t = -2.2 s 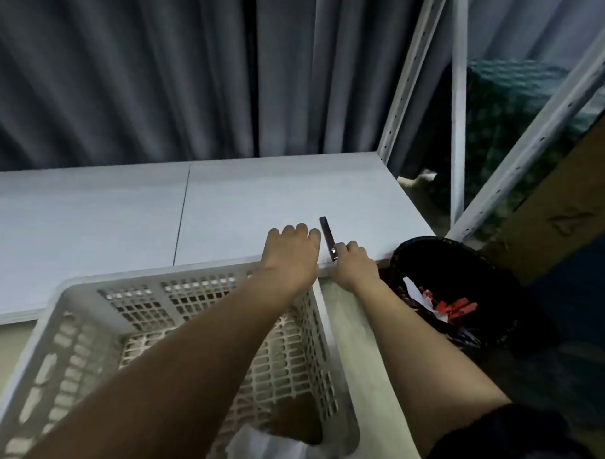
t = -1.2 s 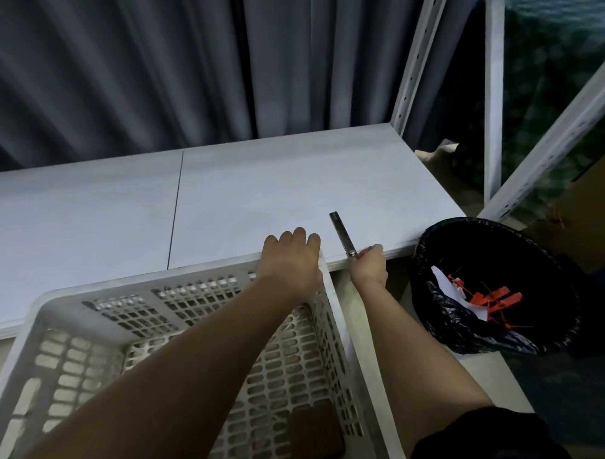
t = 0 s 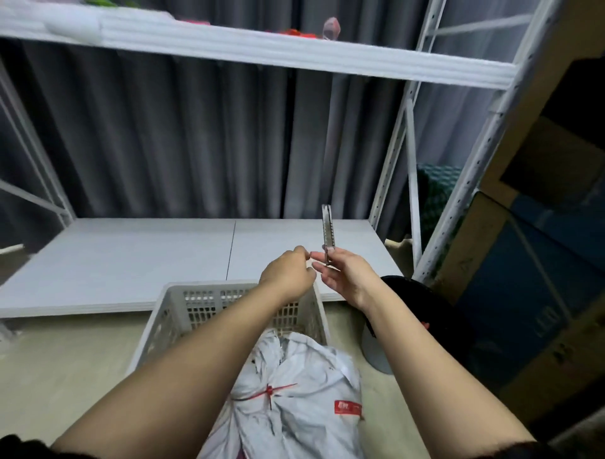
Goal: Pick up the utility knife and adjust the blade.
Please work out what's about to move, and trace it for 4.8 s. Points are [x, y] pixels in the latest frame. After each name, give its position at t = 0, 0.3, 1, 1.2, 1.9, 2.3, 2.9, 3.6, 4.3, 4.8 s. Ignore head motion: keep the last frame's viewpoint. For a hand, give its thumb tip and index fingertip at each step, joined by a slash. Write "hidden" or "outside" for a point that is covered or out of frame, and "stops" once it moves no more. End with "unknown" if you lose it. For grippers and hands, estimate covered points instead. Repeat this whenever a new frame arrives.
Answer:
metal utility knife: [328, 237] [321, 260] [248, 347] [257, 354] [258, 366] [257, 371] [261, 383] [254, 382] [258, 374] [261, 374]
left hand: [309, 264]/[307, 255] [302, 290]/[313, 283] [248, 342]/[272, 344] [259, 351]/[283, 359] [252, 360]/[280, 358] [249, 356]/[280, 354] [253, 356]/[279, 353] [247, 357]/[275, 366] [248, 346]/[274, 338] [249, 347]/[275, 348]
right hand: [326, 250]/[322, 248] [318, 275]/[312, 279] [251, 379]/[239, 402] [257, 382]/[239, 407] [261, 387]/[240, 407] [260, 391]/[249, 431] [262, 403]/[242, 419] [265, 394]/[253, 442] [269, 389]/[256, 417] [268, 393]/[255, 422]

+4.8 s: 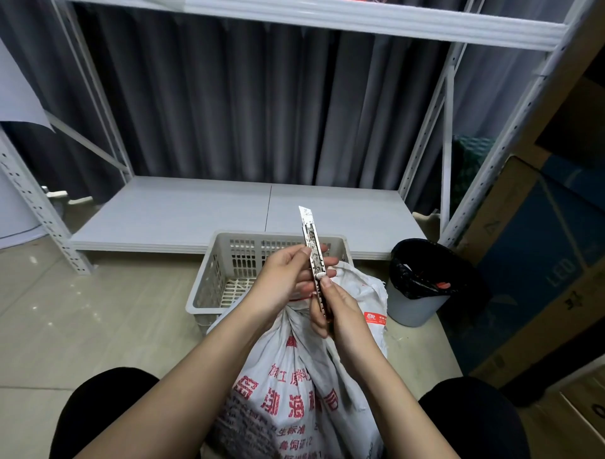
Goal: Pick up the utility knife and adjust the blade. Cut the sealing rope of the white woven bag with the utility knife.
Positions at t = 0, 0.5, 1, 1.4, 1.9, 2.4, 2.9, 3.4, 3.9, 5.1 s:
metal utility knife: [317, 264] [321, 262] [320, 275] [321, 271] [345, 303] [346, 298] [330, 306] [324, 298] [326, 292] [317, 298]
white woven bag with red print: [293, 380] [293, 380] [293, 380] [293, 380] [293, 380] [300, 374] [292, 387] [280, 366] stops
red zip-tie seal: [304, 299] [304, 299] [304, 299] [304, 299] [304, 299] [326, 294] [324, 305] [296, 285] [288, 273] [292, 279]
left hand: [308, 246]/[327, 249] [315, 256]/[330, 264] [314, 260]/[329, 272] [316, 263]/[329, 275] [299, 291]/[260, 271] [318, 285]/[302, 277] [312, 278]/[275, 284] [292, 286]/[281, 279] [297, 272]/[282, 270] [295, 279]/[287, 284]
right hand: [322, 276]/[313, 293] [323, 270]/[313, 291] [325, 273]/[310, 292] [324, 276]/[313, 293] [333, 308]/[336, 306] [316, 316]/[333, 296] [294, 315]/[327, 304] [294, 309]/[322, 290] [310, 299]/[302, 293] [311, 301]/[300, 302]

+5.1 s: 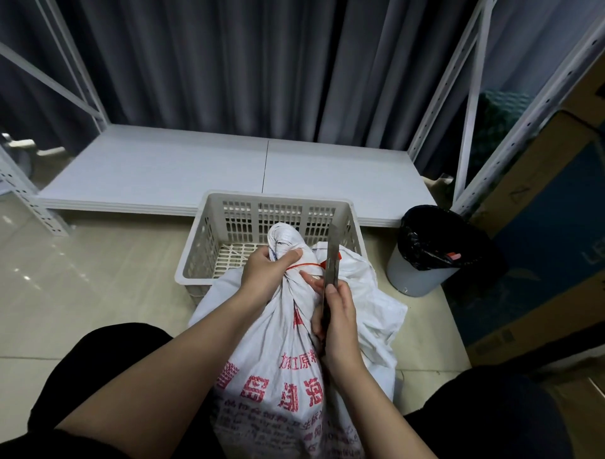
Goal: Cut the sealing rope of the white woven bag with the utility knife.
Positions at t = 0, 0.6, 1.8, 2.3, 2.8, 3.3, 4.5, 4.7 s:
metal utility knife: [331, 276] [330, 315] [325, 315] [318, 301] [317, 293] [314, 286] [316, 303] [317, 305]
right hand: [325, 281]/[310, 281] [334, 319]/[326, 339] [331, 319]/[315, 328] [302, 308]/[316, 322] [312, 291]/[317, 315] [311, 286]/[321, 313] [316, 308]/[322, 340] [316, 308]/[322, 342]

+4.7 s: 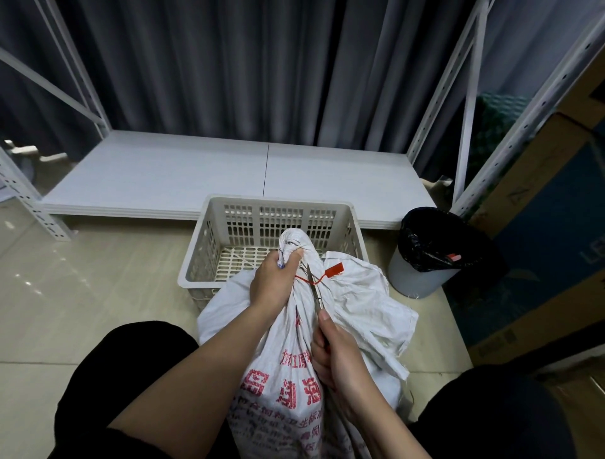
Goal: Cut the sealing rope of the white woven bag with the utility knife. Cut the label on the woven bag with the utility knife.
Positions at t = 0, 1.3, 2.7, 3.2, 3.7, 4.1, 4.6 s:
metal utility knife: [320, 306] [362, 257] [449, 177] [492, 216] [489, 227] [472, 234] [417, 277]
white woven bag with red print: [295, 360] [300, 353] [293, 318] [317, 314] [317, 314] [317, 314] [315, 326]
red zip-tie seal: [323, 276] [335, 265] [406, 175] [462, 212] [472, 222] hidden hidden
left hand: [297, 247]/[290, 266] [307, 249]/[285, 245] [319, 225]/[300, 202] [427, 215]/[415, 197] [418, 223]/[408, 210] [401, 240]/[391, 229] [371, 247]/[366, 228]
right hand: [319, 309]/[325, 343] [342, 254]/[344, 260] [434, 180]/[431, 185] [478, 223]/[479, 224] [469, 227]/[471, 232] [459, 237]/[457, 239] [390, 270]/[405, 265]

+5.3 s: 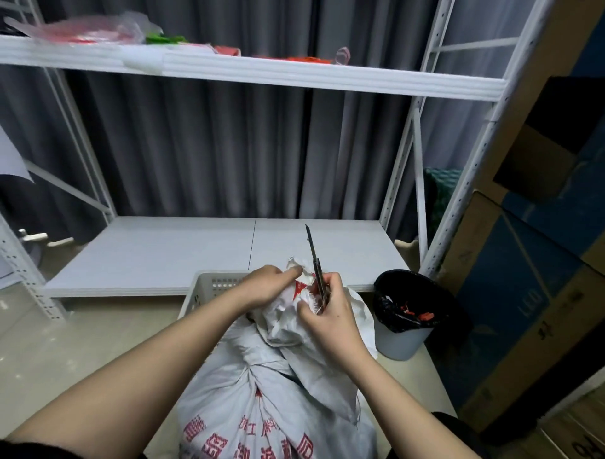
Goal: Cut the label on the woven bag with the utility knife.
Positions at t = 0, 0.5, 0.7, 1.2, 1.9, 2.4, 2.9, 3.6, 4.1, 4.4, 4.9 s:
metal utility knife: [319, 274] [327, 293] [329, 294] [330, 295] [323, 295] [321, 300] [323, 307] [382, 317] [413, 341] [416, 385] [410, 410]
white woven bag with red print: [279, 383] [273, 398] [273, 399] [274, 398] [274, 399] [275, 400] [274, 401] [283, 405] [299, 407] stops
left hand: [300, 268]/[285, 289] [284, 272]/[273, 282] [286, 269]/[282, 282] [291, 263]/[290, 280] [292, 265]/[292, 281] [296, 267]/[295, 277] [294, 271]/[295, 276] [330, 319]/[333, 297] [379, 361]/[379, 336] [394, 383]/[392, 359] [387, 412]/[379, 399]
right hand: [299, 300]/[311, 286] [337, 294]/[330, 310] [338, 308]/[338, 306] [337, 299]/[338, 291] [332, 291]/[335, 285] [334, 293]/[336, 284] [335, 301]/[336, 286] [376, 308]/[370, 315] [410, 349]/[403, 351] [417, 399]/[405, 393] [409, 426]/[407, 423]

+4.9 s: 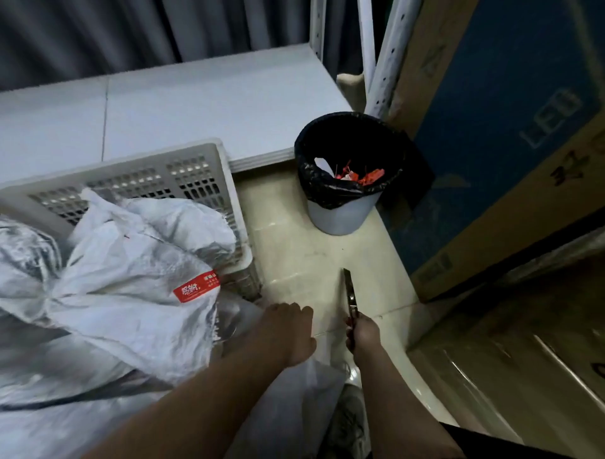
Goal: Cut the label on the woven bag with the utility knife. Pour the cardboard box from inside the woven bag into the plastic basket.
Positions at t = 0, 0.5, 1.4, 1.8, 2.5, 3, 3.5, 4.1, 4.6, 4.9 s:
metal utility knife: [352, 303] [343, 316] [324, 359] stops
white woven bag with red print: [156, 355] [156, 355] [156, 355] [84, 410] outside outside [51, 417] [57, 407] [56, 369] [87, 380]
left hand: [313, 331]/[305, 311] [306, 337]/[302, 316] [243, 265]/[245, 244] outside outside unknown
right hand: [351, 321]/[347, 322] [352, 346]/[350, 345] [240, 258]/[227, 276] outside unknown

